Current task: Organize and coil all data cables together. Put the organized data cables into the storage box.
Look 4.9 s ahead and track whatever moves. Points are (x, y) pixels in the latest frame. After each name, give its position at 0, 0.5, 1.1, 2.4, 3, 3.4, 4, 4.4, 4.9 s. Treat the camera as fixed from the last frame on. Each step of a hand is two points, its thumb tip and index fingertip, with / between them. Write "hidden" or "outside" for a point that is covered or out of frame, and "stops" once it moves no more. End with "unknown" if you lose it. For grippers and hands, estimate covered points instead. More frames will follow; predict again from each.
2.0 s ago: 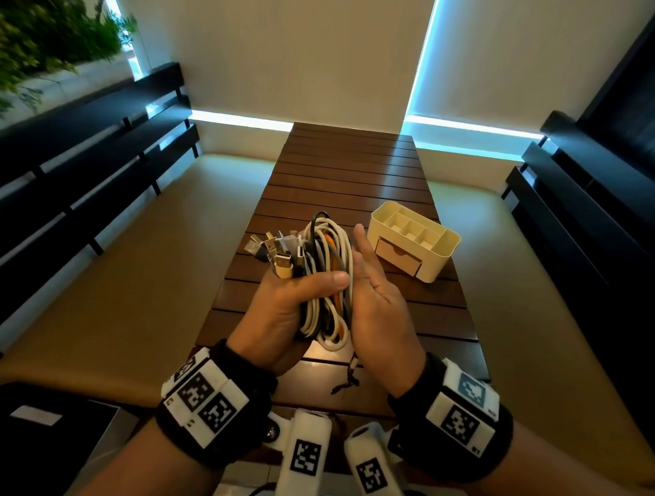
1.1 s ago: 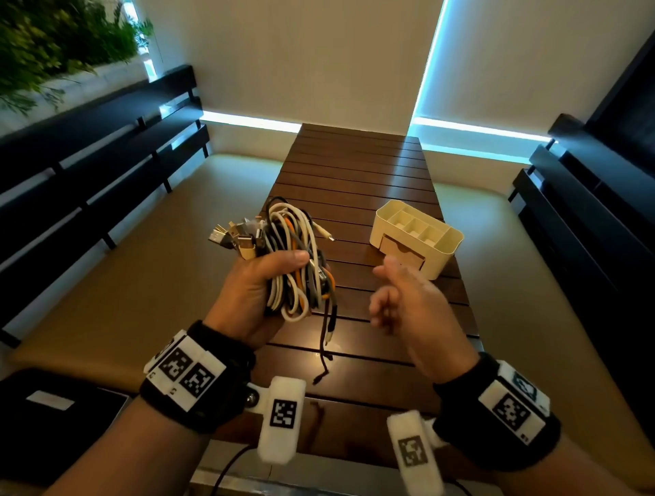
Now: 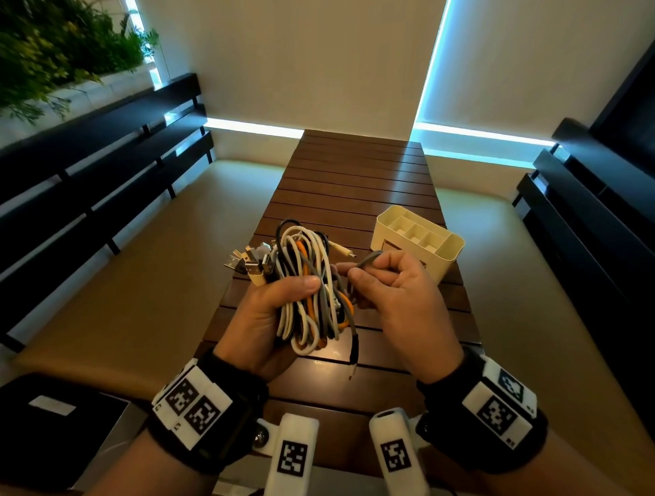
bundle of coiled data cables: (305, 286) (312, 283) (314, 285) (322, 292) (327, 287) (329, 291) (328, 295) (330, 299) (293, 273)
left hand: (321, 282)/(333, 260) (324, 270)/(332, 253) (330, 272)/(337, 252) (335, 295)/(346, 268) (338, 290)/(350, 262) (338, 295)/(356, 266) (341, 293)/(352, 268) (346, 298)/(351, 274) (300, 272)/(310, 248)
right hand: (356, 269)/(364, 260) (359, 282)/(342, 264) (354, 283)/(336, 275) (363, 276)/(358, 279) (365, 270)/(349, 254) (353, 267)/(348, 260) (351, 276)/(363, 274) (353, 282)/(341, 294) (340, 317)/(334, 316)

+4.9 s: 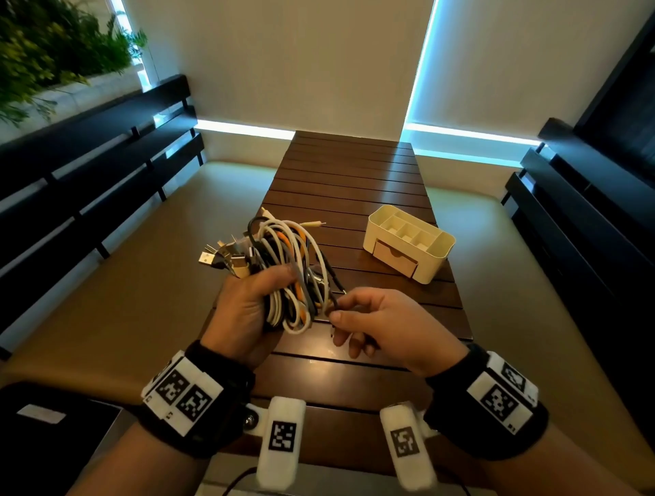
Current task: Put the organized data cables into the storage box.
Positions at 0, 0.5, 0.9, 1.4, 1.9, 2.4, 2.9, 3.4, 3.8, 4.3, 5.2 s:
bundle of coiled data cables: (287, 272) (287, 295) (287, 276) (288, 252) (286, 276) (278, 295) (263, 301) (273, 304) (324, 318) (355, 345) (353, 360)
cream storage box with compartments: (408, 242) (408, 242) (405, 234) (400, 246) (360, 267) (353, 295) stops
small pinkish drawer: (394, 259) (394, 259) (388, 249) (388, 263) (348, 292) (330, 330) (333, 335) (330, 364) (341, 368) stops
left hand: (294, 270)/(303, 247) (298, 297)/(297, 273) (298, 275)/(295, 256) (294, 252)/(296, 233) (294, 278)/(296, 260) (284, 294)/(288, 274) (269, 302)/(274, 278) (281, 305)/(286, 283) (340, 344)/(330, 296) (346, 370)/(349, 320) (348, 370)/(348, 308)
right hand: (334, 315)/(327, 314) (367, 288)/(367, 290) (405, 260)/(406, 245) (416, 257)/(414, 253) (376, 286)/(370, 288) (353, 328)/(354, 326) (364, 342)/(360, 334) (347, 376)/(350, 370) (361, 373)/(360, 377) (369, 341)/(369, 328) (350, 364)/(354, 344)

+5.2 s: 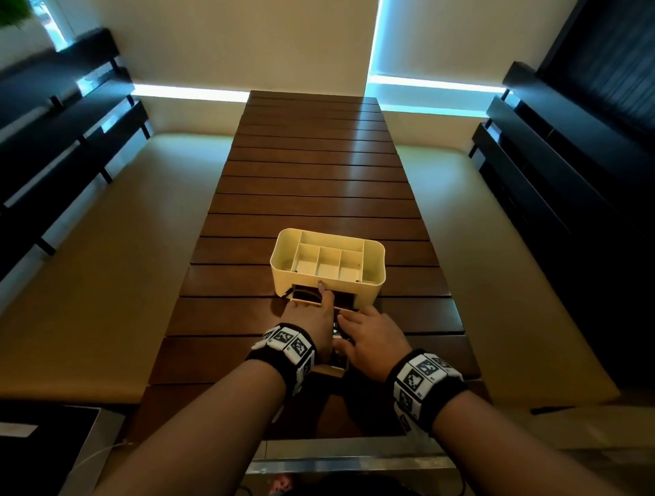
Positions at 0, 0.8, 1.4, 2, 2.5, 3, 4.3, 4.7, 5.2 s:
bundle of coiled data cables: (336, 332) (328, 338) (323, 344) (324, 331) (317, 333) (310, 332) (293, 331) (295, 338) (295, 341)
small pinkish drawer: (331, 343) (331, 343) (331, 343) (317, 328) (317, 331) (314, 326) (308, 330) (314, 335) (315, 342)
left hand: (332, 343)/(326, 281) (318, 370)/(326, 305) (317, 371)/(328, 305) (326, 347)/(320, 306) (300, 353)/(317, 316) (303, 339)/(319, 314) (290, 343)/(295, 312) (290, 355)/(303, 321) (305, 367)/(298, 333)
right hand: (333, 337)/(335, 316) (334, 341)/(338, 311) (329, 346)/(324, 305) (329, 336)/(321, 312) (326, 341)/(323, 315) (301, 346)/(312, 305) (294, 328)/(296, 310) (293, 339)/(294, 317) (298, 347)/(302, 308)

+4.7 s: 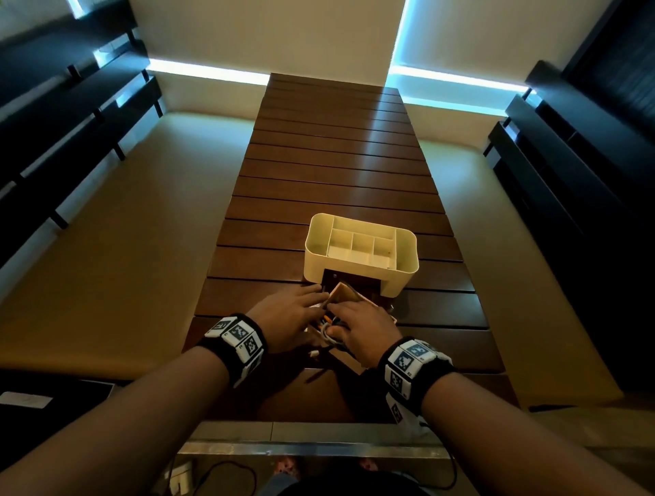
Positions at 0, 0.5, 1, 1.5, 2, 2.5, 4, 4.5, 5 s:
bundle of coiled data cables: (327, 324) (328, 327) (337, 329) (337, 337) (355, 335) (351, 330) (357, 322) (358, 331) (338, 335)
small pinkish drawer: (348, 322) (349, 329) (350, 327) (349, 329) (350, 330) (351, 331) (353, 326) (353, 327) (346, 342)
left hand: (323, 340)/(334, 307) (341, 353)/(329, 320) (339, 327)/(328, 324) (332, 336)/(340, 303) (341, 352)/(346, 308) (347, 359)/(360, 309) (349, 352)/(362, 309) (347, 353)/(360, 310) (346, 363)/(356, 331)
right hand: (327, 324)/(325, 304) (331, 333)/(334, 295) (347, 334)/(341, 307) (340, 332)/(333, 307) (354, 350)/(358, 329) (357, 341)/(354, 333) (359, 351)/(363, 338) (366, 305)/(365, 306) (337, 291)/(326, 282)

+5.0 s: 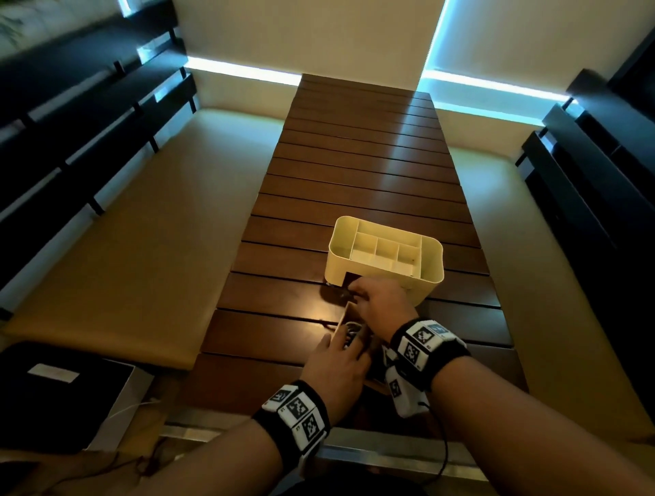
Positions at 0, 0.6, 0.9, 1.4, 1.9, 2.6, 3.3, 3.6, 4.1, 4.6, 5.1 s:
bundle of coiled data cables: (356, 340) (370, 350) (376, 353) (377, 350) (384, 355) (384, 351) (387, 351) (385, 351) (376, 338) stops
left hand: (363, 368)/(375, 337) (364, 370)/(377, 334) (365, 374)/(378, 331) (365, 373)/(379, 328) (365, 376)/(371, 340) (363, 368)/(384, 325) (364, 369)/(384, 326) (365, 370)/(383, 325) (361, 359)/(375, 314) (369, 353)/(374, 309) (365, 356)/(370, 322)
right hand: (358, 295)/(347, 285) (367, 320)/(354, 316) (370, 315)/(353, 317) (366, 312)/(380, 307) (380, 319)/(378, 323) (405, 333)/(412, 333) (407, 326)/(408, 332) (405, 335)/(410, 335) (393, 327)/(401, 337) (393, 352)/(395, 348) (386, 348)/(397, 344)

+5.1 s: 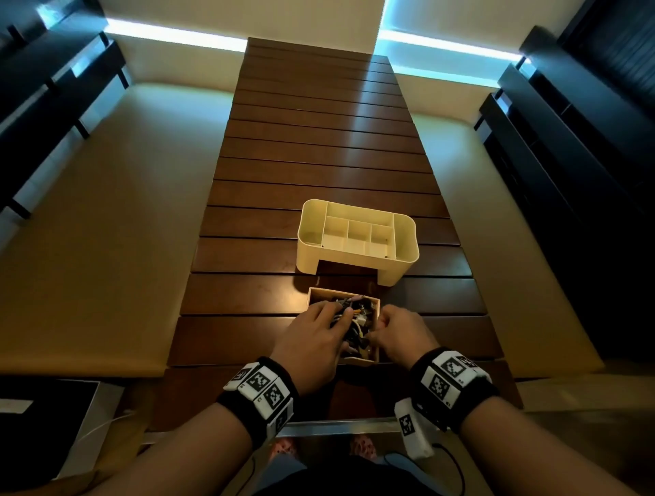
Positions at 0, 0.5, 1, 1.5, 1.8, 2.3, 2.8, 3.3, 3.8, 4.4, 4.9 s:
bundle of coiled data cables: (353, 327) (354, 325) (353, 313) (362, 312) (365, 312) (365, 312) (363, 318) (359, 319) (365, 317) (360, 319) (352, 321)
cream storage box with compartments: (357, 240) (357, 240) (357, 238) (348, 254) (364, 248) (362, 256) (362, 264) (369, 265) (368, 265) (364, 272) (364, 273)
small pinkish drawer: (344, 326) (344, 326) (345, 313) (353, 314) (357, 313) (356, 314) (356, 320) (352, 320) (353, 319) (355, 323) (354, 328)
left hand: (347, 347)/(349, 310) (347, 343)/(351, 311) (350, 326)/(351, 291) (354, 318)/(358, 288) (355, 317)/(360, 282) (356, 321)/(357, 290) (349, 328)/(348, 314) (351, 339)/(362, 290) (359, 341)/(358, 301) (344, 343)/(342, 317) (335, 327)/(337, 319)
right hand: (367, 335)/(379, 330) (357, 349)/(375, 340) (363, 259)/(358, 245) (368, 271)/(357, 271) (375, 268)/(365, 268) (369, 274)/(361, 276) (366, 285)/(360, 293) (366, 285)/(361, 291) (368, 286)/(359, 290) (365, 294)/(355, 296) (363, 323)/(351, 294)

